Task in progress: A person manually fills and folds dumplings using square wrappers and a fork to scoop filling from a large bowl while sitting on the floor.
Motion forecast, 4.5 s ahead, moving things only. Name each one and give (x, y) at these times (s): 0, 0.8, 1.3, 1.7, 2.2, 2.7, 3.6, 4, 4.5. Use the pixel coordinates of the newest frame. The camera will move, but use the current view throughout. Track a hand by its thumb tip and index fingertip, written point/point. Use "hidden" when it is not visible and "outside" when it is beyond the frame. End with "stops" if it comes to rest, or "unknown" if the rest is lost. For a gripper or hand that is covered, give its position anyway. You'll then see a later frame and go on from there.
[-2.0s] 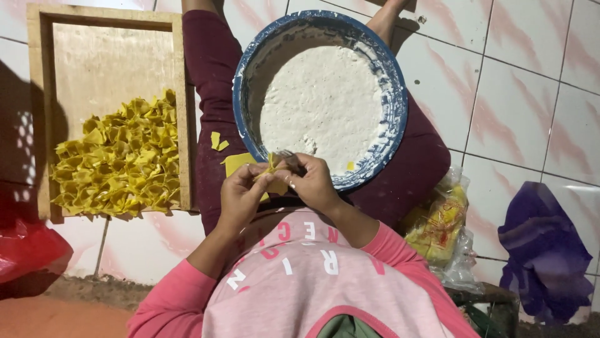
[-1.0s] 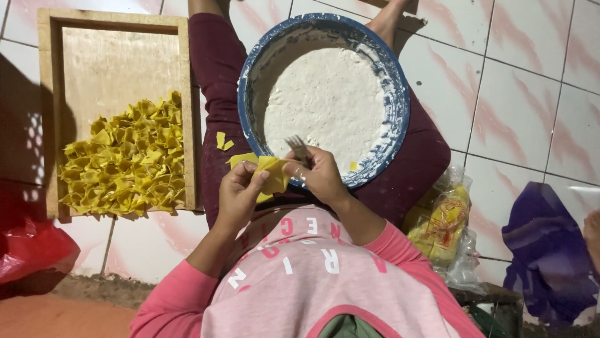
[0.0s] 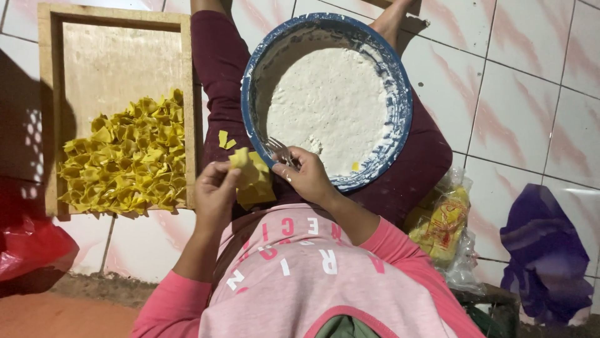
metal fork: (282, 154) (279, 165) (277, 166) (282, 165) (292, 153) (278, 164) (294, 154) (284, 166) (324, 153)
yellow dumpling wrapper: (241, 161) (261, 171) (263, 169) (264, 170) (264, 170) (243, 167) (260, 165) (228, 156) (248, 167)
yellow dumpling wrapper: hidden hidden hidden hidden hidden hidden hidden (260, 174) (265, 192)
left hand: (240, 171)/(237, 169) (265, 175)/(266, 177) (267, 179)/(262, 178) (269, 179)/(266, 177) (253, 170)/(253, 170) (240, 166)/(240, 168) (250, 171)/(248, 171) (208, 163)/(215, 152) (238, 171)/(239, 158)
right hand: (273, 171)/(275, 160) (273, 177)/(273, 177) (273, 181)/(270, 179) (273, 179)/(271, 173) (280, 171)/(280, 159) (268, 182)/(267, 170) (285, 169)/(285, 159) (279, 180)/(276, 172) (336, 164)/(330, 155)

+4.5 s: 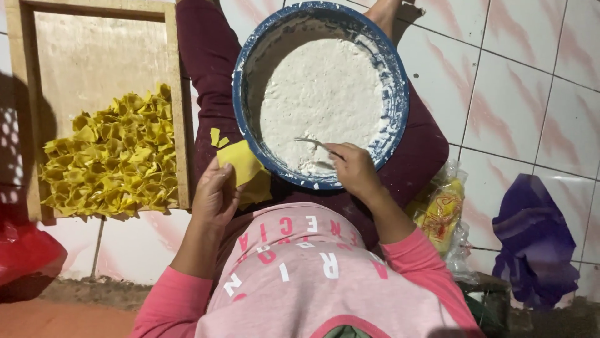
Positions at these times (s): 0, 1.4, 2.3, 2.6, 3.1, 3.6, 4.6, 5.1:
metal fork: (319, 145) (319, 164) (314, 164) (311, 167) (308, 164) (290, 161) (293, 180) (291, 186)
yellow dumpling wrapper: (239, 161) (245, 164) (245, 165) (245, 165) (248, 161) (273, 159) (283, 168) (283, 175)
left hand: (229, 167)/(230, 153) (236, 165)/(238, 158) (236, 167)/(238, 158) (235, 167)/(238, 158) (236, 157)/(237, 154) (255, 153)/(256, 157) (272, 163)/(290, 162) (274, 164)/(287, 158)
right hand: (331, 156)/(324, 147) (341, 169)/(331, 168) (327, 167)/(325, 167) (321, 171)/(316, 172) (322, 172)/(318, 166) (303, 169)/(300, 165) (298, 176)/(293, 170) (292, 180)/(287, 172)

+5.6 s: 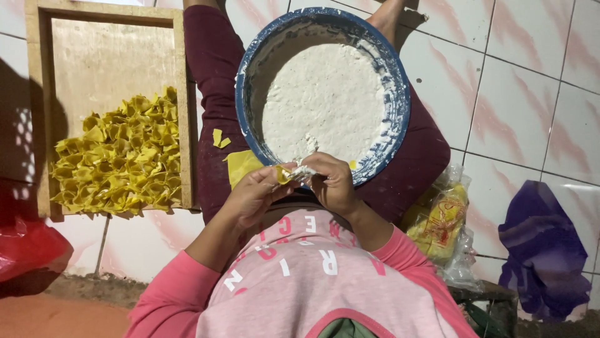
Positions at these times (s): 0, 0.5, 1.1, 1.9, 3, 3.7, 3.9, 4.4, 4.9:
metal fork: (306, 174) (298, 181) (307, 166) (300, 157) (308, 144) (299, 141) (300, 144) (299, 161) (304, 167)
yellow dumpling wrapper: (285, 175) (285, 175) (291, 175) (295, 168) (122, 90) (121, 64) (123, 72) stops
yellow dumpling wrapper: (241, 164) (241, 164) (241, 164) (241, 164) (241, 164) (241, 164) (241, 164) (231, 169) (228, 170)
left hand: (278, 172)/(290, 166) (287, 180)/(289, 172) (283, 178)/(287, 168) (289, 178)/(293, 158) (136, 92)/(129, 93) (126, 77)/(114, 65) (171, 115)/(169, 110) (244, 193)/(243, 190) (212, 159)/(220, 169)
right hand: (294, 174)/(295, 168) (293, 179)/(289, 176) (308, 174)/(307, 169) (291, 173)/(300, 172) (300, 160)/(297, 157) (295, 161)/(291, 152) (300, 164)/(301, 155) (316, 165)/(309, 159) (322, 172)/(314, 169)

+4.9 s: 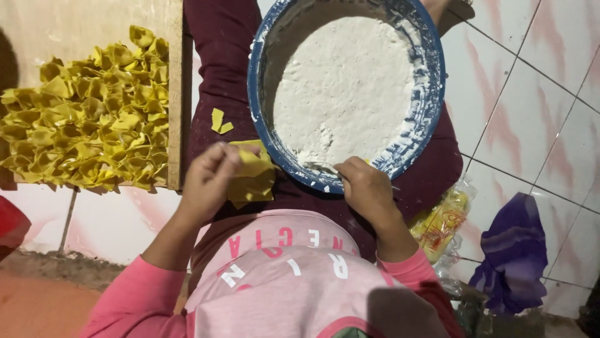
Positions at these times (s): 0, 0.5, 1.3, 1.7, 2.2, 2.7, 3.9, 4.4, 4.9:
metal fork: (325, 167) (321, 163) (321, 161) (317, 153) (302, 150) (298, 152) (301, 169) (310, 173) (322, 167)
yellow dumpling wrapper: (249, 163) (245, 148) (247, 144) (275, 141) (271, 137) (279, 141) (301, 153) (297, 161) (296, 164)
left hand: (241, 157)/(248, 167) (238, 148)/(242, 141) (236, 141)/(244, 139) (262, 132)/(272, 129) (251, 129)/(267, 120) (260, 128)/(283, 116) (296, 143)/(305, 161) (296, 148)/(310, 144) (301, 163)/(310, 152)
right hand: (344, 176)/(336, 171) (335, 171)/(331, 165) (335, 170)/(331, 166) (330, 164)/(325, 158) (322, 162)/(319, 155) (311, 164)/(309, 158) (310, 164)/(315, 162) (304, 173)/(306, 162) (312, 168)/(317, 161)

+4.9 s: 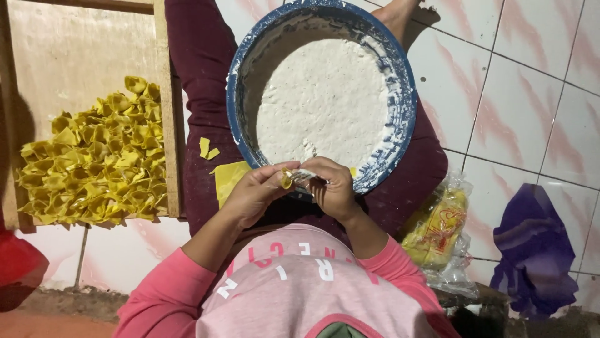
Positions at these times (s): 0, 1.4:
metal fork: (304, 177) (316, 161)
right hand: (294, 179)/(298, 172) (306, 171)/(307, 176)

